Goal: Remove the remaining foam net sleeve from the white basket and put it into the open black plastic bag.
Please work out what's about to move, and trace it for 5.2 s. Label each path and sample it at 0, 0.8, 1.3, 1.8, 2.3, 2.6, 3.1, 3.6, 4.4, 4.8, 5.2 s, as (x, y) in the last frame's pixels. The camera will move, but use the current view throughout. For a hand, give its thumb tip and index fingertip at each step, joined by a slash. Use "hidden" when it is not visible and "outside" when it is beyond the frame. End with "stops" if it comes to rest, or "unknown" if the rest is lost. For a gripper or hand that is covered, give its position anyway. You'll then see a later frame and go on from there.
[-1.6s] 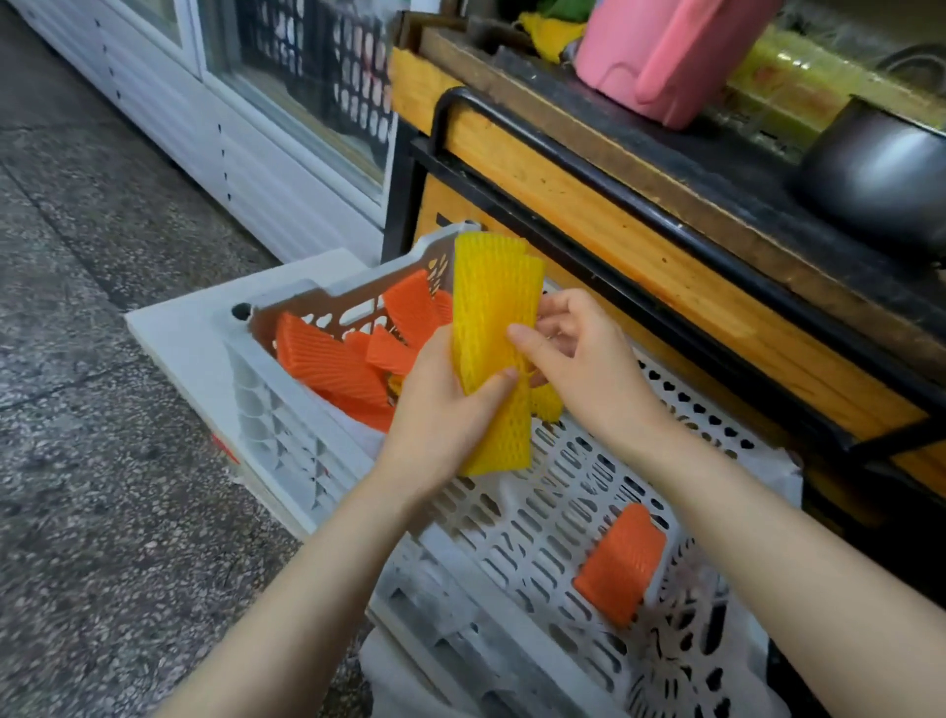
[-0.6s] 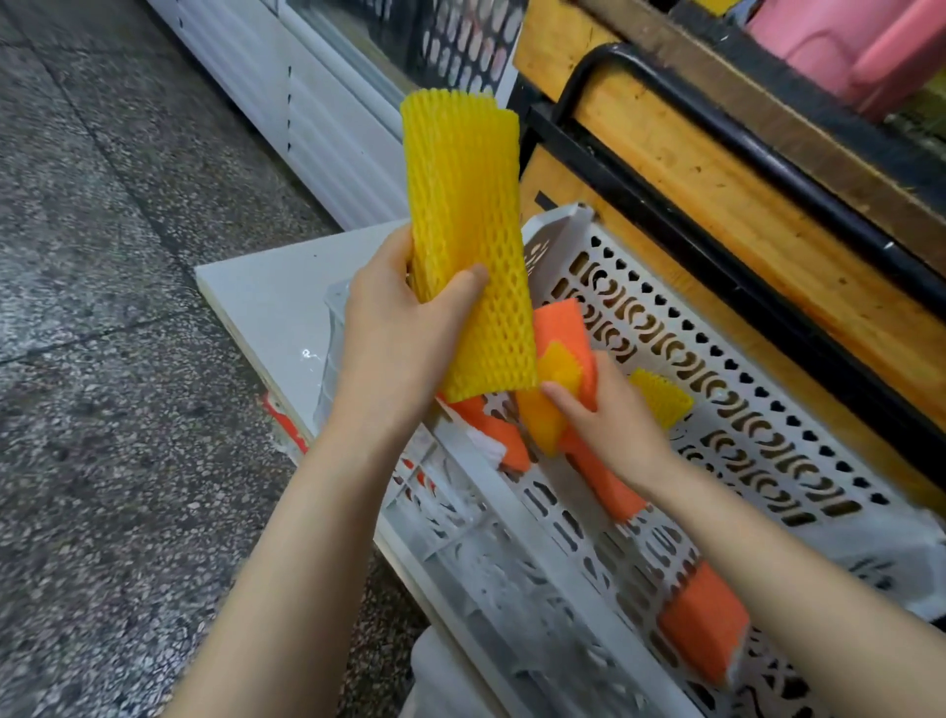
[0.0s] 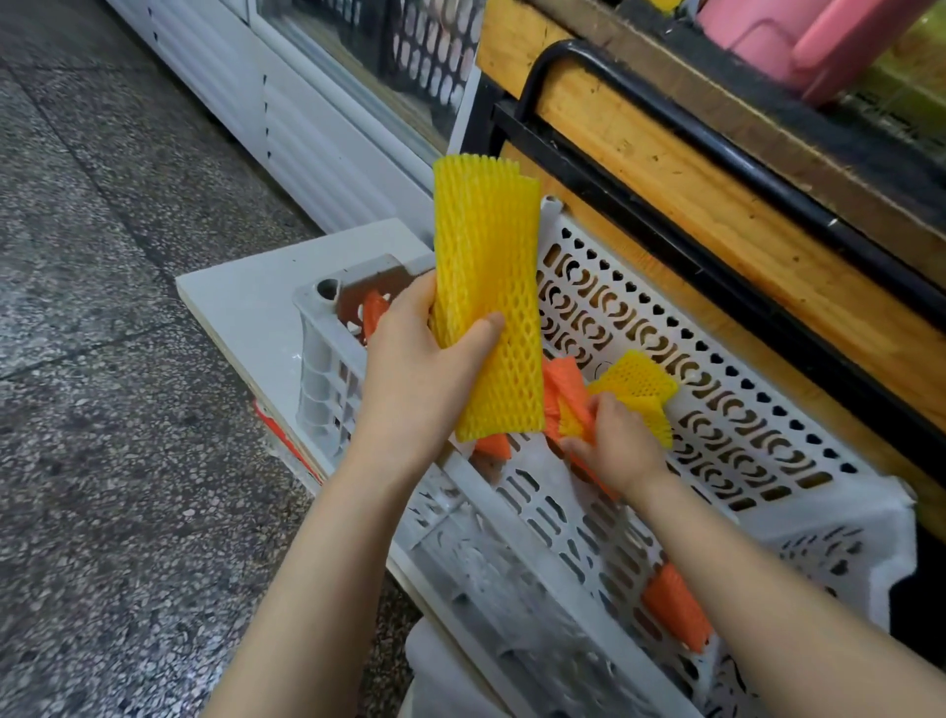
bunch of yellow foam net sleeves: (491, 289) (552, 313) (582, 328) (537, 275) (530, 294) (657, 327) outside hidden outside outside outside
bunch of orange and yellow foam net sleeves: (573, 415) (691, 388) (676, 371) (626, 353) (615, 360) (770, 453) hidden hidden hidden hidden hidden
left hand: (507, 303)/(498, 280) (548, 339)/(529, 317) (648, 367)/(615, 352) (585, 364)/(540, 302) (584, 354)/(521, 304) (721, 412)/(641, 349) outside unknown
right hand: (555, 443)/(589, 407) (656, 394)/(694, 358) (628, 410)/(626, 346) (663, 319)/(660, 298) (763, 284)/(740, 270) (762, 410)/(741, 375) outside outside outside outside outside

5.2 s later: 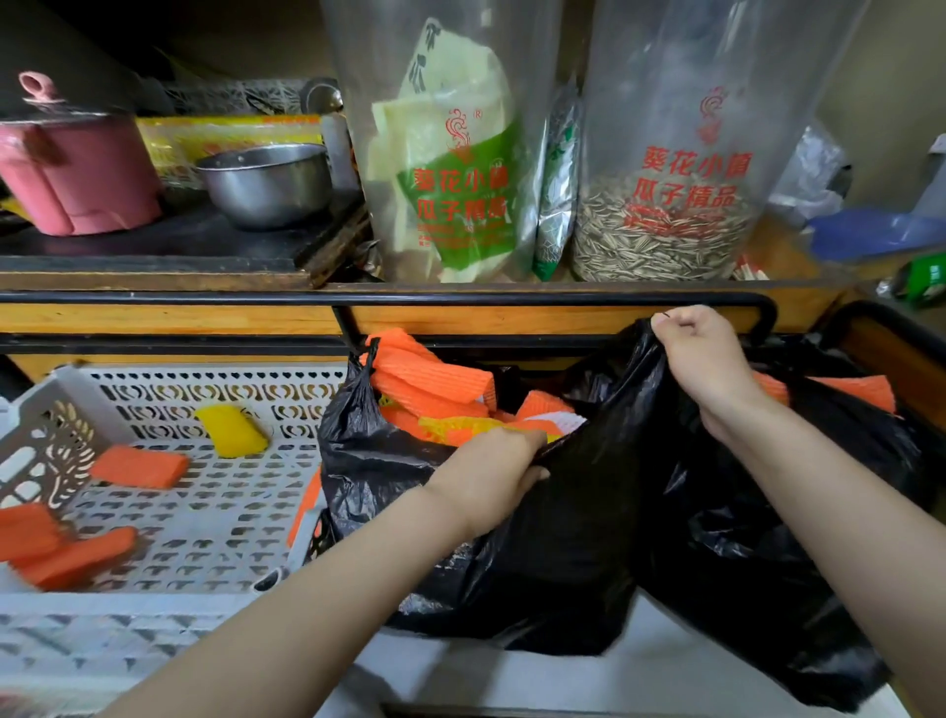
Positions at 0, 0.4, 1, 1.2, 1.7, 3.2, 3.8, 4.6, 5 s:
bunch of yellow foam net sleeves: (470, 429) (565, 409) (481, 391) hidden hidden hidden hidden hidden hidden
small yellow foam net sleeve: (231, 429) (231, 429) (231, 429) (231, 429) (224, 431) (351, 346) (360, 343) (200, 364) (49, 426)
orange foam net sleeve: (139, 466) (139, 466) (139, 466) (139, 466) (160, 468) (363, 389) (366, 389) (228, 408) (78, 423)
orange foam net sleeve: (305, 506) (305, 506) (305, 506) (305, 506) (305, 506) (305, 506) (324, 502) (88, 411) outside
black plastic bag: (510, 533) (504, 537) (355, 453) stops
left hand: (543, 464)/(532, 453) (538, 448)/(531, 424) (191, 451)/(196, 437) (141, 442)/(137, 412) (159, 482)/(182, 436) (294, 436)/(293, 416) (335, 495)/(330, 468) (132, 401)/(133, 398) (61, 434)/(38, 423)
right hand: (650, 316)/(648, 337) (593, 347)/(596, 326) (247, 400)/(235, 380) (204, 417)/(198, 389) (223, 434)/(227, 407) (322, 371)/(344, 352) (324, 368)/(348, 350) (149, 396)/(178, 365) (4, 406)/(5, 412)

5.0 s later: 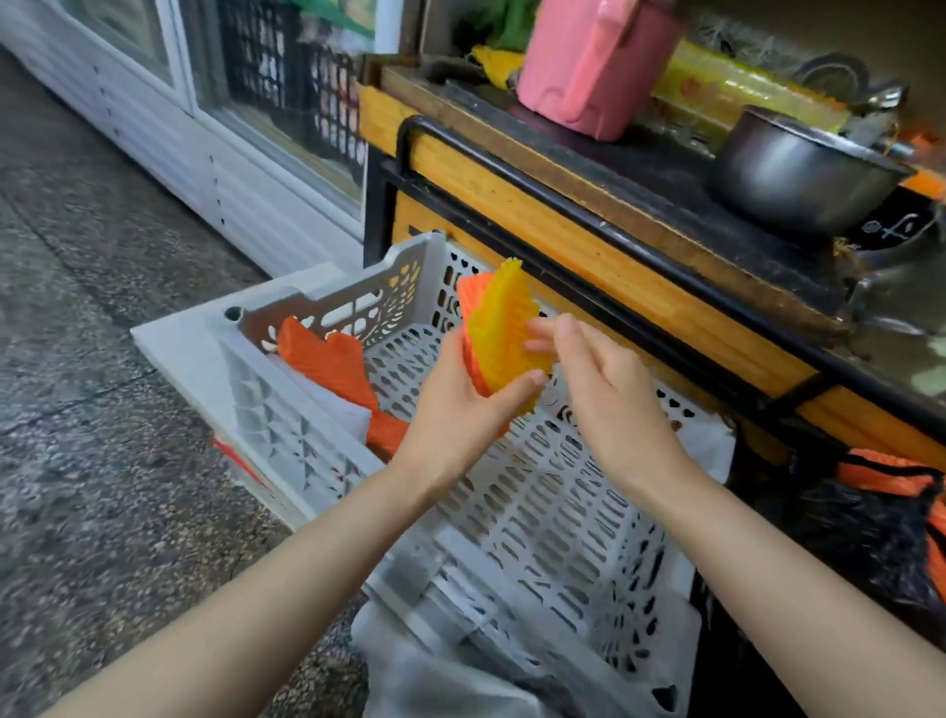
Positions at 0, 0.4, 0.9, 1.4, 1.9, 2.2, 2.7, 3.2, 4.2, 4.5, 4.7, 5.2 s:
small yellow foam net sleeve: (506, 333) (355, 236) (283, 212) (340, 264) (337, 274) (331, 268) (348, 269) (413, 298) outside outside outside outside
orange foam net sleeve: (473, 318) (270, 223) (190, 214) (248, 261) (248, 254) hidden hidden hidden outside hidden hidden outside
orange foam net sleeve: (473, 363) (294, 261) (230, 247) (288, 291) hidden hidden hidden hidden hidden hidden hidden hidden
white foam net sleeve: (333, 406) (333, 406) (417, 397) (462, 274) (389, 269) (386, 278) (401, 281) (462, 312) outside outside outside outside
orange foam net sleeve: (387, 434) (387, 434) (387, 434) (387, 434) (387, 434) (387, 434) (456, 421) (507, 405) outside outside outside outside
black plastic bag: (843, 570) (843, 570) (843, 570) (843, 570) (843, 570) (843, 570) (843, 570) (843, 570) (843, 570) (843, 570) (843, 570) outside
left hand: (539, 364)/(501, 326) (368, 267)/(340, 246) (307, 248)/(286, 227) (361, 287)/(340, 285) (419, 293)/(386, 284) (377, 308)/(337, 290) (393, 309)/(351, 289) (452, 343)/(410, 314) outside/(937, 424) outside outside outside
right hand: (547, 318)/(514, 311) (384, 392)/(386, 357) (452, 411)/(448, 409) (485, 324)/(484, 309) (417, 312)/(420, 337) (449, 395)/(453, 371) (471, 440)/(469, 422) (514, 409)/(521, 397) outside outside outside outside

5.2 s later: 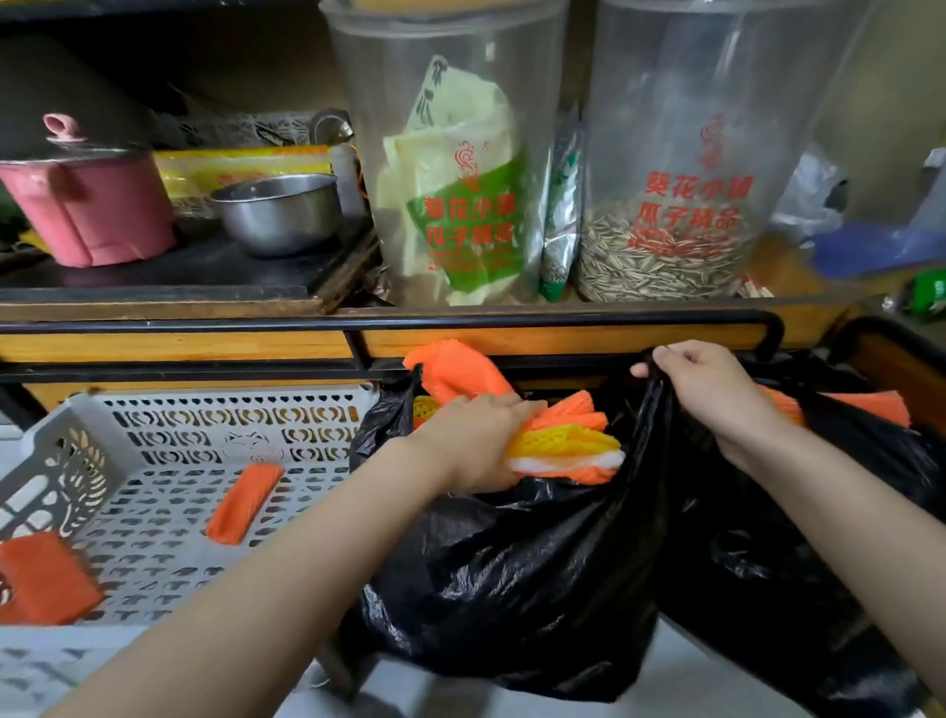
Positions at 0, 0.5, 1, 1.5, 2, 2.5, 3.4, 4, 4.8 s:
small yellow foam net sleeve: (562, 441) (555, 483) (528, 425) (507, 375) (436, 450) (455, 440) hidden hidden hidden
orange foam net sleeve: (569, 413) (546, 445) (500, 395) (497, 330) hidden hidden hidden hidden hidden
white foam net sleeve: (566, 463) (553, 467) (539, 470) (544, 453) (497, 478) (488, 468) (436, 431) (438, 448) (465, 421)
orange foam net sleeve: (584, 475) (589, 524) (585, 508) (576, 508) (576, 508) (576, 508) (576, 508) (576, 508) hidden
black plastic bag: (517, 570) (503, 583) (503, 583) (499, 572) (472, 591) (485, 582) (474, 584) (468, 583) (418, 531)
left hand: (529, 467)/(549, 389) (541, 484)/(526, 434) (457, 419)/(450, 364) (408, 389)/(405, 392) (377, 359)/(380, 368) (455, 410)/(440, 402) (343, 380)/(355, 383) (379, 397)/(373, 394) (181, 483)/(169, 460)
right hand: (653, 342)/(629, 371) (511, 481)/(513, 404) (522, 428)/(522, 368) (502, 382)/(523, 333) (413, 466)/(414, 415) (459, 517)/(435, 410) (428, 451)/(418, 449) (442, 472)/(411, 442) (229, 459)/(218, 427)

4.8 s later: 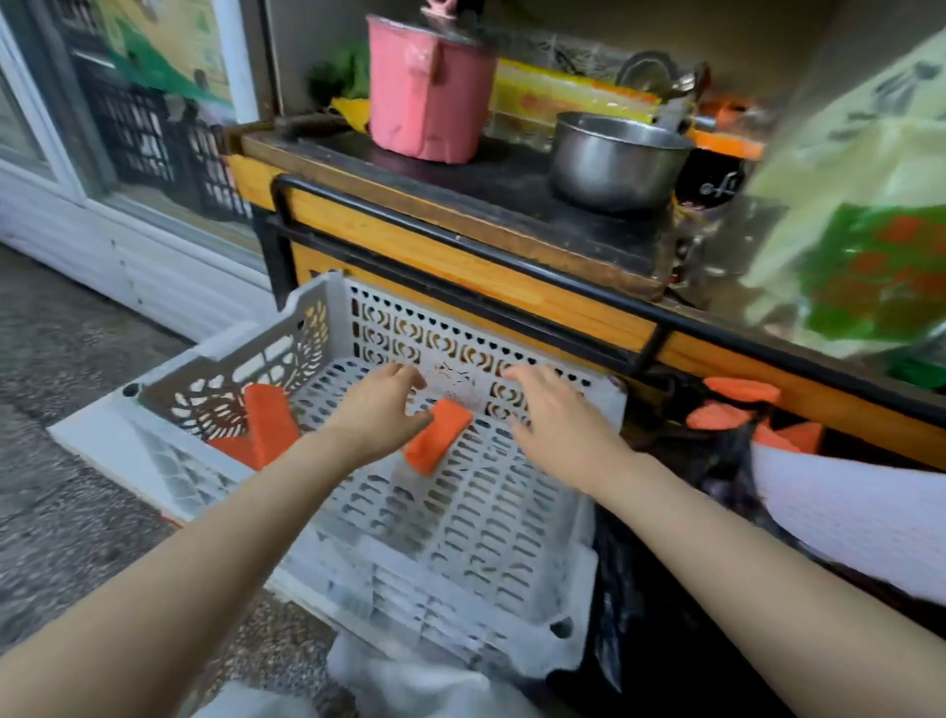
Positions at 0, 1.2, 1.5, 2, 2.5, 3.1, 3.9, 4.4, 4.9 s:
orange foam net sleeve: (436, 435) (367, 357) (210, 332) (166, 346) (195, 354) (113, 348) (104, 351) (142, 344) (206, 346)
orange foam net sleeve: (270, 422) (270, 422) (270, 422) (278, 447) (264, 314) (147, 343) (138, 352) (174, 347) (237, 352)
orange foam net sleeve: (234, 449) (234, 449) (234, 449) (234, 449) (234, 449) (234, 449) (234, 449) (265, 456) (323, 368)
left hand: (434, 410)/(421, 379) (369, 345)/(349, 331) (229, 331)/(214, 338) (181, 345)/(188, 349) (216, 352)/(214, 368) (168, 359)/(169, 356) (167, 363)/(162, 365) (199, 360)/(191, 364) (248, 365)/(240, 355)
right hand: (505, 414)/(496, 373) (374, 341)/(360, 332) (315, 404)/(329, 381) (271, 455)/(282, 429) (293, 333)/(279, 325) (265, 432)/(271, 423) (222, 482)/(230, 495) (224, 448)/(224, 466) (300, 378)/(317, 377)

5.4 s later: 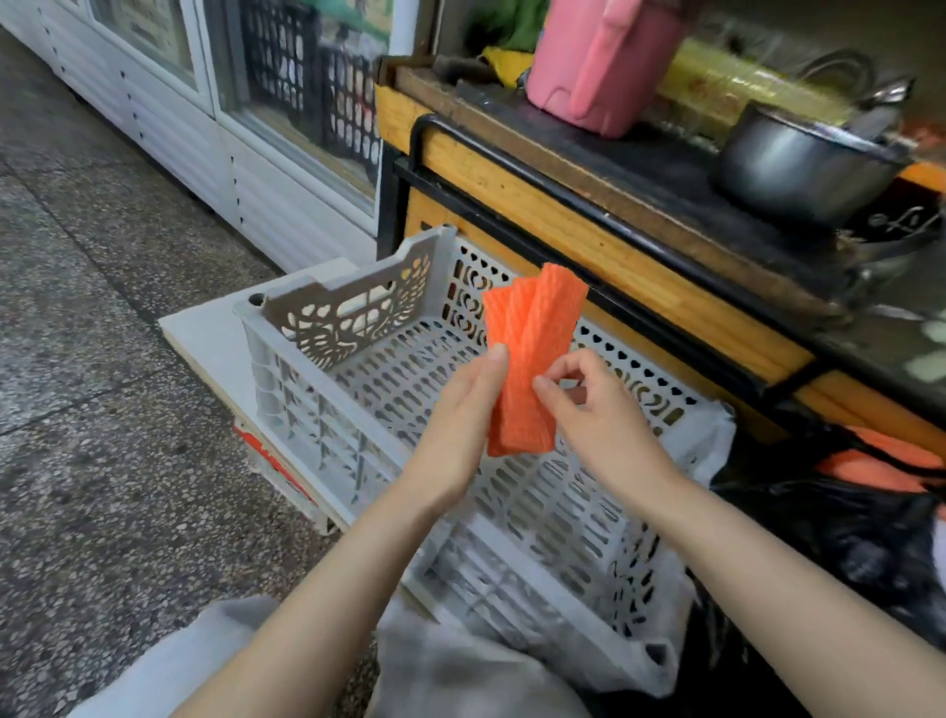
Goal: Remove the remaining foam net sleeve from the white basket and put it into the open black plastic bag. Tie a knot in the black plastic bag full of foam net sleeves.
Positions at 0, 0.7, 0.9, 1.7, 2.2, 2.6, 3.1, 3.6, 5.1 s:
orange foam net sleeve: (544, 348) hidden hidden hidden outside hidden hidden hidden hidden
orange foam net sleeve: (526, 370) outside hidden outside outside hidden hidden hidden hidden
black plastic bag: (835, 555) (835, 555) (835, 555) outside outside outside outside outside outside
left hand: (529, 359)/(546, 380) outside outside outside outside outside outside outside outside
right hand: (539, 371)/(543, 378) outside outside outside outside outside outside outside outside

